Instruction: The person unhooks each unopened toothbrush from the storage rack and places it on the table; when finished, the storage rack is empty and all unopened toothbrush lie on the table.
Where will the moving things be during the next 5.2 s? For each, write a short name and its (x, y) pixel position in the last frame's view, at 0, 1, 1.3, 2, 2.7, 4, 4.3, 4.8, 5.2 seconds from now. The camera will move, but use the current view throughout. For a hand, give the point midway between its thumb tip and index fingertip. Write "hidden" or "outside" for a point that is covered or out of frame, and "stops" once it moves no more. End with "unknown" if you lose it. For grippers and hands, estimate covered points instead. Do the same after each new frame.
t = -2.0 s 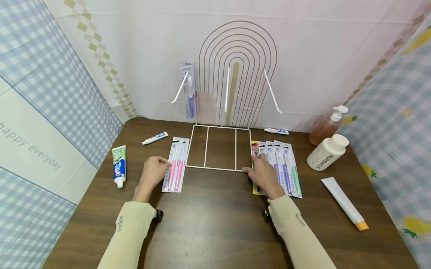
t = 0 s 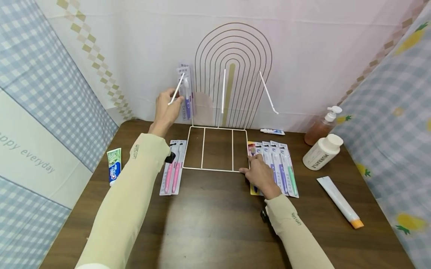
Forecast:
packaged purple toothbrush: (186, 95) (192, 99) (192, 106) (173, 145) (162, 166) stops
left hand: (184, 96) (190, 98) (190, 103) (174, 133) (163, 152) (164, 154) (169, 139) (185, 98) (188, 91)

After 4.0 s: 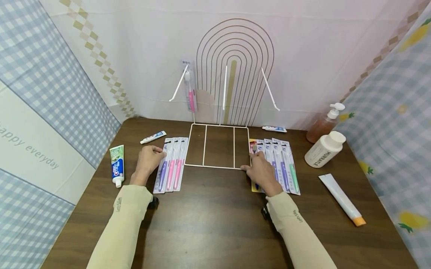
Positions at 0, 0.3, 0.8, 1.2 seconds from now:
left hand: (166, 152) (171, 137) (186, 96) (189, 88)

